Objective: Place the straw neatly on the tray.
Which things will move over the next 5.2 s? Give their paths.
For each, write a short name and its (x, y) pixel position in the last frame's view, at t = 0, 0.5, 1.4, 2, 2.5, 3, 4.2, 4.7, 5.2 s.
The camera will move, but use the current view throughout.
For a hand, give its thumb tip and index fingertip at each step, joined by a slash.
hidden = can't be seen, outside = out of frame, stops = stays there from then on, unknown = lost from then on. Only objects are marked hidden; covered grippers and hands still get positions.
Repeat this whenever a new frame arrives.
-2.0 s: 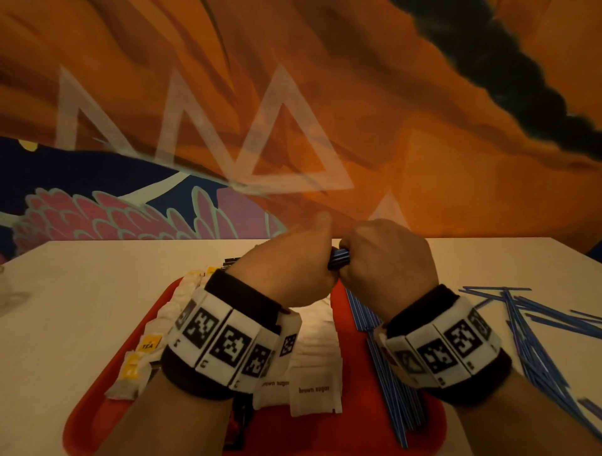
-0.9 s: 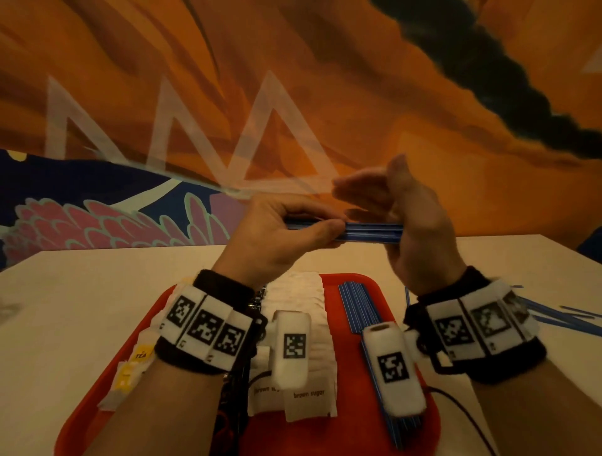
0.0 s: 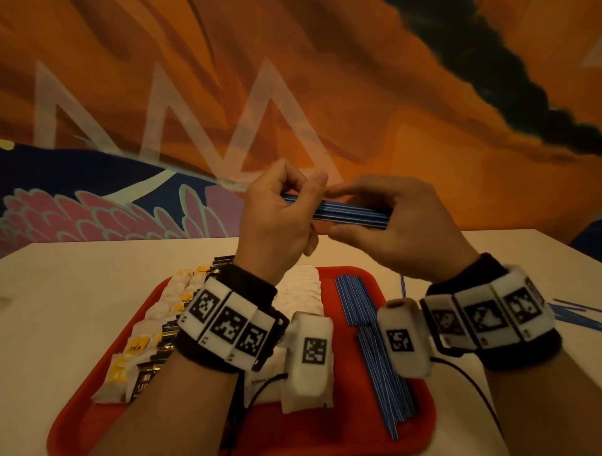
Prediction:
first bundle of blue straws: (339, 212) (337, 211) (323, 224) (332, 230) (353, 331) (364, 372) (357, 392) (368, 396) hidden
left hand: (317, 173)/(307, 192) (317, 175)/(312, 199) (313, 178)/(303, 202) (334, 210)/(344, 226) (351, 318)/(354, 320) (365, 353)/(362, 350) (363, 352)/(350, 341) (391, 363)/(378, 354) (540, 401)/(495, 365)
right hand: (330, 226)/(325, 196) (351, 166)/(342, 163) (330, 241)/(320, 247) (346, 264)/(338, 250) (372, 318)/(380, 317) (374, 373)/(375, 337) (384, 394)/(362, 335) (403, 374)/(385, 321) outside

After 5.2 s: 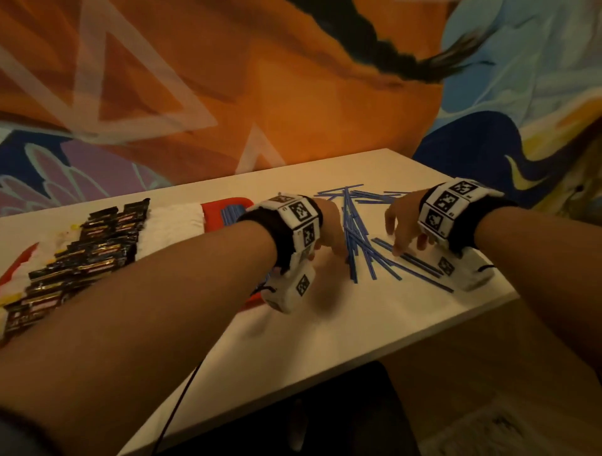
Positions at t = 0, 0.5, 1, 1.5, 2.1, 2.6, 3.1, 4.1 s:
second bundle of blue straws: (357, 237) (371, 248) (356, 241) (353, 243) (354, 243) (360, 251) (359, 247) (313, 192)
left hand: (347, 247)/(329, 237) (360, 238)/(350, 223) (340, 214)/(355, 206) (352, 209)/(366, 206) (374, 216)/(337, 212) (341, 225)/(337, 215) (339, 225)/(335, 218) (311, 195)/(319, 195)
right hand: (394, 256)/(396, 239) (375, 262)/(388, 252) (361, 245)/(374, 249) (380, 255)/(389, 224) (382, 252)/(391, 223) (376, 254)/(392, 226) (378, 253)/(392, 227) (310, 189)/(320, 209)

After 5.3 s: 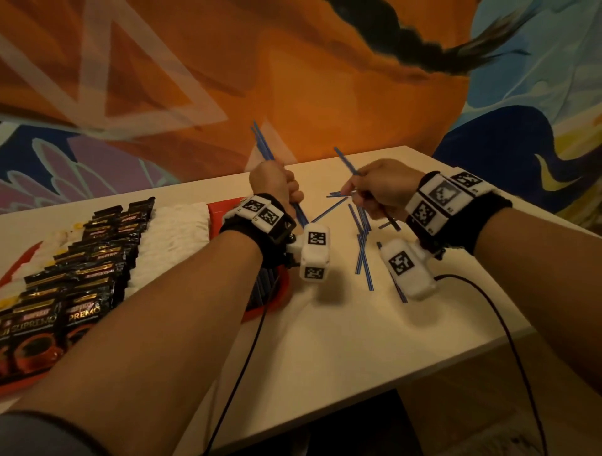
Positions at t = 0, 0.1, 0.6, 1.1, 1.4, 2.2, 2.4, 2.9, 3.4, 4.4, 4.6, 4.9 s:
second bundle of blue straws: (279, 176) (290, 181) (322, 172) (333, 178) (351, 146) (295, 185) (284, 192) (275, 196) (264, 201) (246, 180) (231, 177) (215, 165)
left hand: (282, 181)/(278, 172) (293, 177)/(289, 177) (320, 147)/(338, 171) (334, 147)/(340, 173) (343, 143)/(342, 178) (299, 169)/(306, 186) (288, 171)/(294, 188) (277, 175)/(282, 193) (267, 180)/(271, 198) (242, 167)/(268, 176) (227, 165)/(243, 169) (210, 145)/(231, 164)
right hand: (355, 182)/(345, 197) (353, 164)/(338, 178) (324, 144)/(313, 156) (335, 110)/(327, 117) (373, 72)/(334, 98) (337, 245)/(355, 238) (337, 251)/(351, 248) (331, 267)/(343, 249) (335, 268)/(344, 257) (254, 172)/(255, 164) (239, 171)/(241, 160) (250, 112)/(227, 137)

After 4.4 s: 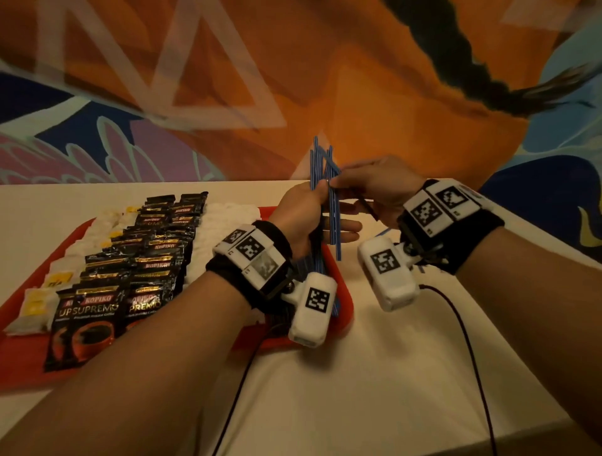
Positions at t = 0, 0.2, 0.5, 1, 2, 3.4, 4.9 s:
second bundle of blue straws: (322, 193) (305, 187) (294, 172) (304, 144) (308, 156) (264, 125) (296, 129)
left hand: (321, 179)/(345, 192) (304, 173)/(320, 180) (292, 152)/(310, 174) (308, 143)/(320, 163) (319, 148)/(315, 173) (277, 135)/(270, 149) (297, 122)/(302, 112)
right hand: (333, 185)/(332, 178) (315, 181)/(318, 171) (339, 124)/(310, 146) (320, 103)/(287, 121) (346, 68)/(326, 92) (313, 82)/(295, 101) (307, 136)/(314, 144)

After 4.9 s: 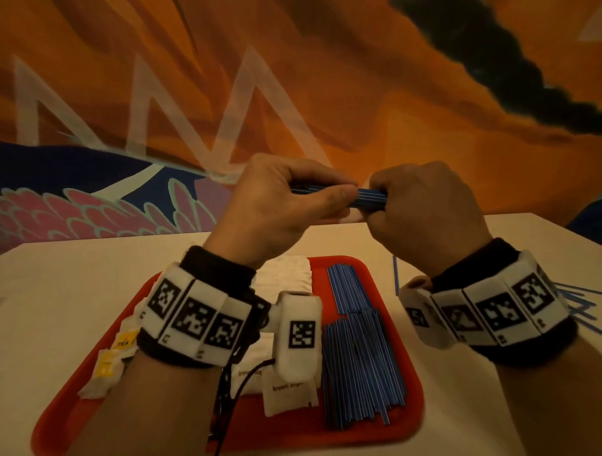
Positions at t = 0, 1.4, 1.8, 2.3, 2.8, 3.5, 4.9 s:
second bundle of blue straws: (348, 196) (334, 204) (319, 217) (339, 208) (336, 285) (335, 288) hidden
left hand: (349, 193)/(355, 183) (336, 177)/(325, 191) (284, 158)/(280, 187) (344, 201)/(347, 204) (334, 275)/(336, 279) (333, 276)/(334, 275) (250, 314)/(237, 304)
right hand: (360, 199)/(367, 206) (335, 212)/(348, 223) (331, 225)/(343, 228) (347, 244)/(337, 215) (380, 221)/(380, 209) (385, 224)/(384, 213) (292, 376)/(302, 353)

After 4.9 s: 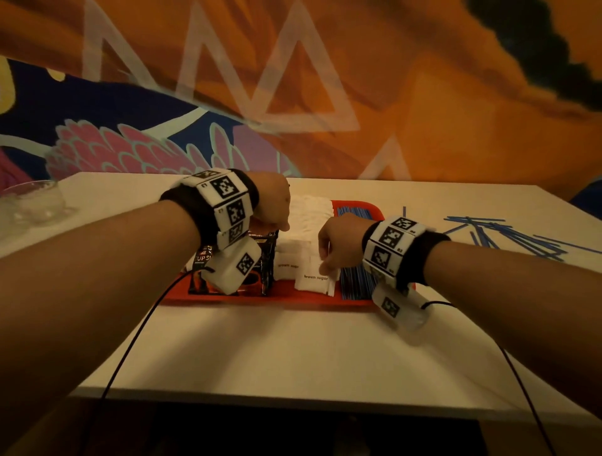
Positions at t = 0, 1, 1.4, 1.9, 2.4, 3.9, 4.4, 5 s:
third bundle of blue straws: (508, 235) (508, 235) (508, 235) (508, 235) (508, 235) (478, 251) (475, 227) (469, 228)
white brown-sugar packet: (315, 277) (321, 269) (326, 269) (318, 271) hidden hidden hidden hidden
left hand: (293, 219)/(281, 215) (290, 265)/(305, 269) (291, 262)/(309, 266) (428, 216)/(404, 208) (431, 228)/(425, 225) (508, 252)/(470, 238) (462, 234)/(460, 228) (460, 236)/(459, 228)
right hand: (319, 271)/(326, 258) (323, 260)/(321, 251) (314, 272)/(312, 263) (468, 228)/(471, 221) (561, 252)/(566, 246) (502, 234)/(493, 224) (497, 239)/(510, 231) (493, 253)/(503, 238)

